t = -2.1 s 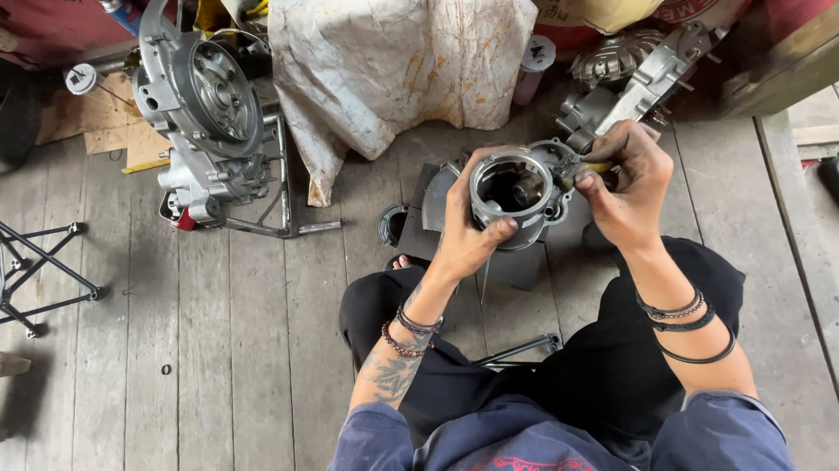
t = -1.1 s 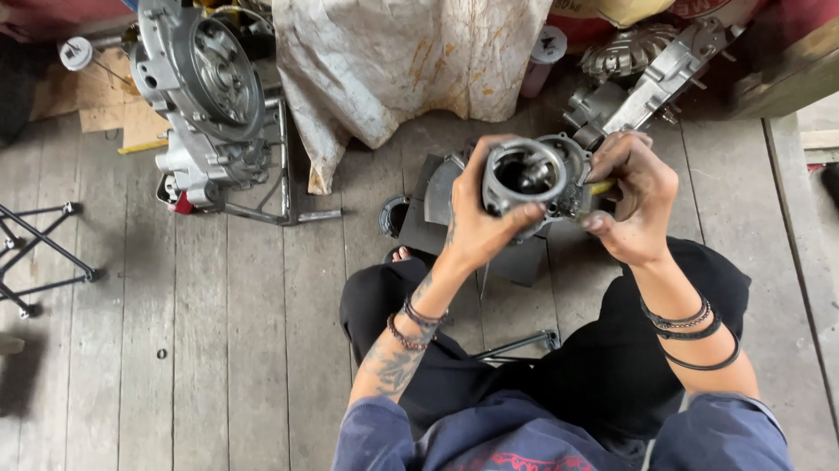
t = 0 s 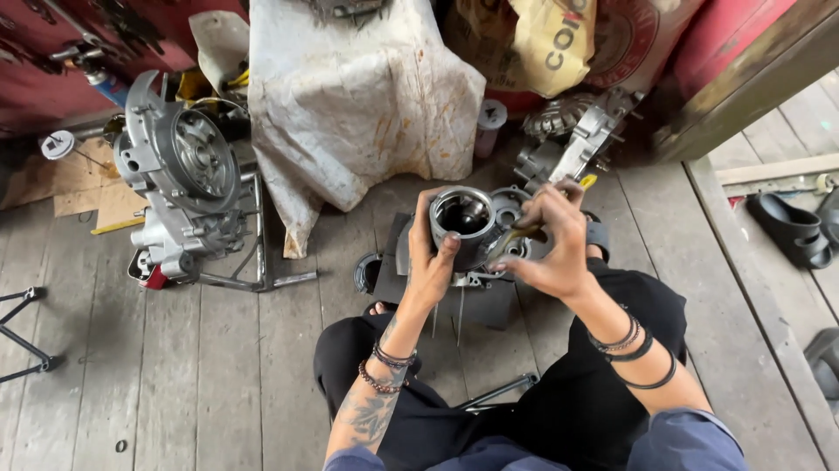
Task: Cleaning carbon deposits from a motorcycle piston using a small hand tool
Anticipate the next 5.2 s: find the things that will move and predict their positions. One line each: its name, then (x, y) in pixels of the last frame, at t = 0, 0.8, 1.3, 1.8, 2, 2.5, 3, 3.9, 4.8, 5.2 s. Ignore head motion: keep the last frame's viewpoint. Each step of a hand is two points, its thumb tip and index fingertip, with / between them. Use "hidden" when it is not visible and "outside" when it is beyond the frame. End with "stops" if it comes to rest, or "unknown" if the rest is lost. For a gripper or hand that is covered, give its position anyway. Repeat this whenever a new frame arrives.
gray metal piston: (463, 225) (434, 238) (386, 348) (410, 340) (417, 342) (426, 360) (442, 377) (466, 417) (467, 406) (462, 413)
yellow-handled wire brush: (541, 218) (515, 236) (452, 320) (468, 343) (474, 360) (493, 367) (521, 362) (547, 406) (543, 383) (533, 373)
left hand: (452, 239)/(459, 190) (413, 255)/(426, 201) (376, 370)/(368, 305) (392, 341)/(386, 316) (404, 340)/(397, 316) (417, 362)/(402, 325) (454, 386)/(430, 338) (445, 422)/(447, 380) (446, 408)/(446, 363) (451, 420)/(434, 357)
right hand: (486, 269)/(524, 230) (461, 291)/(497, 248) (426, 384)/(438, 330) (442, 392)/(458, 351) (442, 423)/(460, 369) (460, 423)/(481, 374) (483, 390)/(502, 359) (509, 448)/(526, 393) (506, 420)/(522, 378) (506, 408)/(518, 362)

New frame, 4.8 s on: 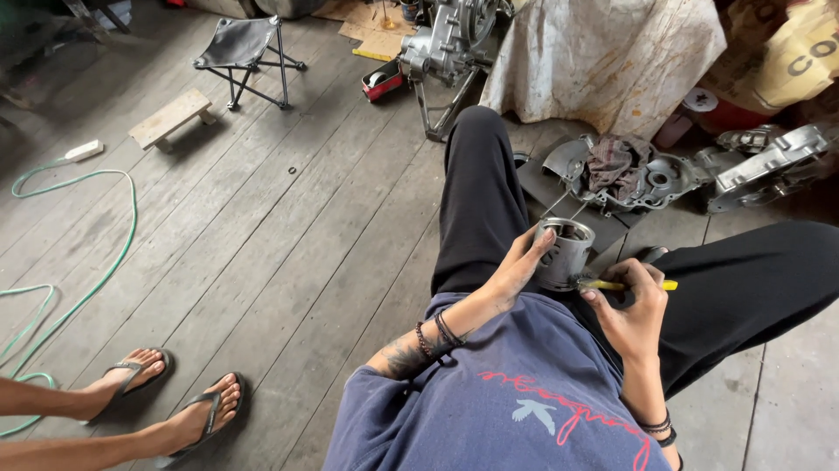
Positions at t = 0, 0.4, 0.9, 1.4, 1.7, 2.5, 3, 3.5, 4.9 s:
gray metal piston: (561, 253) (561, 244) (561, 237) (564, 238) (559, 241) (563, 248) (554, 236) (540, 232) (528, 252)
yellow-handled wire brush: (625, 285) (620, 277) (616, 271) (617, 273) (626, 275) (642, 275) (634, 269) (622, 257) (622, 260)
left hand: (555, 228)/(561, 224) (568, 215)/(557, 212) (568, 205)/(558, 208) (554, 219)/(567, 217) (551, 225)/(560, 220) (552, 242)/(546, 218) (547, 235)/(537, 208) (563, 248)/(541, 199) (515, 255)/(510, 228)
right hand: (578, 293)/(605, 281) (583, 285)/(607, 273) (580, 278)/(609, 269) (578, 273)/(610, 271) (577, 288)/(613, 273) (590, 286)/(628, 274) (563, 281)/(610, 275) (555, 270)/(603, 260) (559, 269)/(603, 266)

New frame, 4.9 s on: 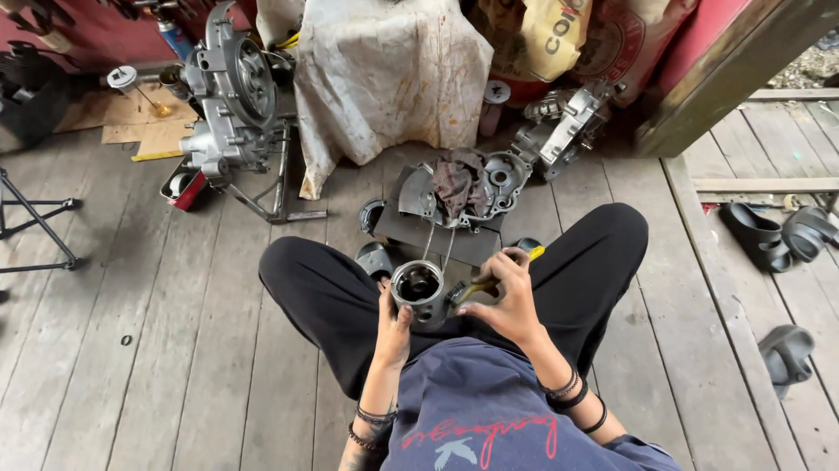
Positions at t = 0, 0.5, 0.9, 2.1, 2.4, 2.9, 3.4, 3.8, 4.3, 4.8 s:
gray metal piston: (419, 293) (419, 298) (426, 297) (433, 297) (426, 294) (442, 296) (437, 293) (434, 289) (437, 298) (430, 302)
yellow-handled wire brush: (496, 275) (498, 284) (498, 269) (494, 287) (484, 293) (507, 270) (498, 289) (495, 293) (501, 283) (491, 298)
left hand: (410, 304)/(393, 277) (417, 309)/(407, 265) (428, 303)/(400, 264) (420, 296)/(408, 271) (431, 287)/(410, 257) (443, 290)/(427, 260) (433, 285)/(420, 258) (430, 284)/(423, 254) (434, 287)/(423, 261) (425, 286)/(419, 261)
right hand: (451, 309)/(484, 286) (455, 329)/(486, 298) (454, 316)/(488, 284) (450, 340)/(481, 301) (442, 343)/(472, 306) (462, 311)/(495, 280) (453, 335)/(489, 303) (455, 342)/(485, 309) (458, 327)/(490, 295) (450, 356)/(480, 317)

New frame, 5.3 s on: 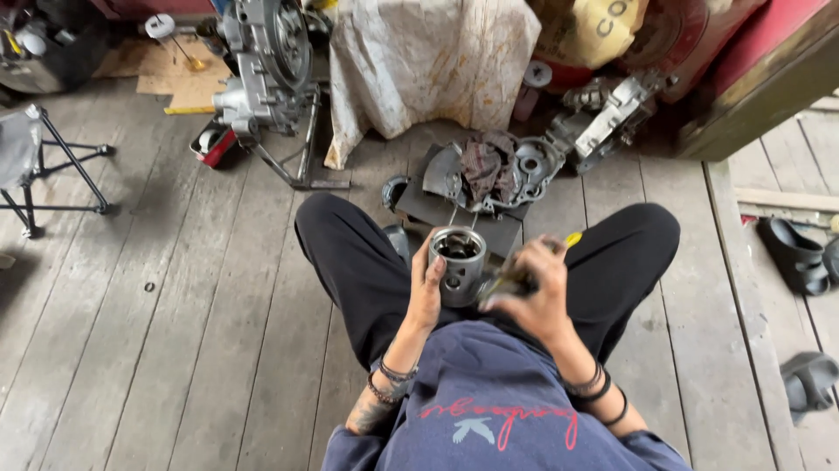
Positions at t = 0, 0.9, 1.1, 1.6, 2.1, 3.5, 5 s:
gray metal piston: (456, 264) (462, 260) (462, 265) (463, 265) (467, 272) (476, 264) (482, 270)
yellow-handled wire brush: (530, 267) (531, 268) (541, 257) (526, 268) (540, 254) (548, 260) (563, 254)
left hand: (454, 248)/(445, 221) (448, 255)/(462, 232) (459, 251)/(451, 221) (464, 257)/(456, 225) (469, 266)/(460, 230) (464, 275)/(467, 229) (459, 273)/(479, 234)
right hand: (474, 314)/(516, 281) (480, 319)/(512, 282) (493, 296)/(526, 270) (474, 320)/(509, 285) (495, 299)/(527, 267) (490, 306)/(529, 277) (507, 289)/(544, 265)

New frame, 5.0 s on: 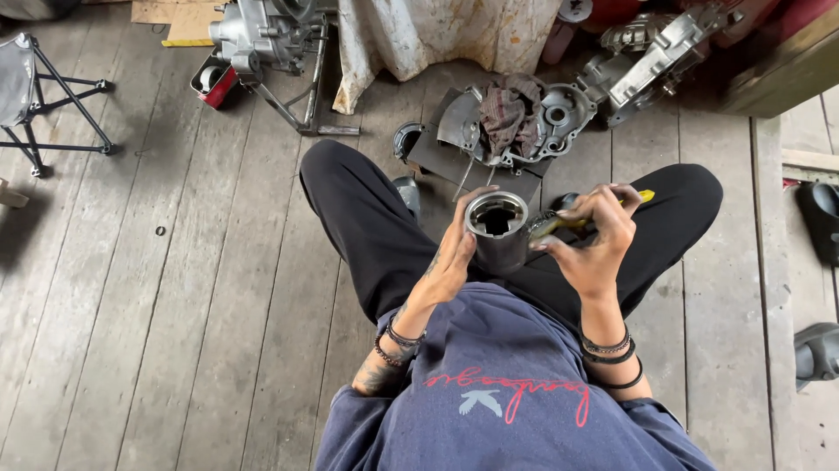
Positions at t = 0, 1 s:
yellow-handled wire brush: (590, 213) (578, 226)
right hand: (523, 251)/(566, 225) (510, 274)/(551, 241)

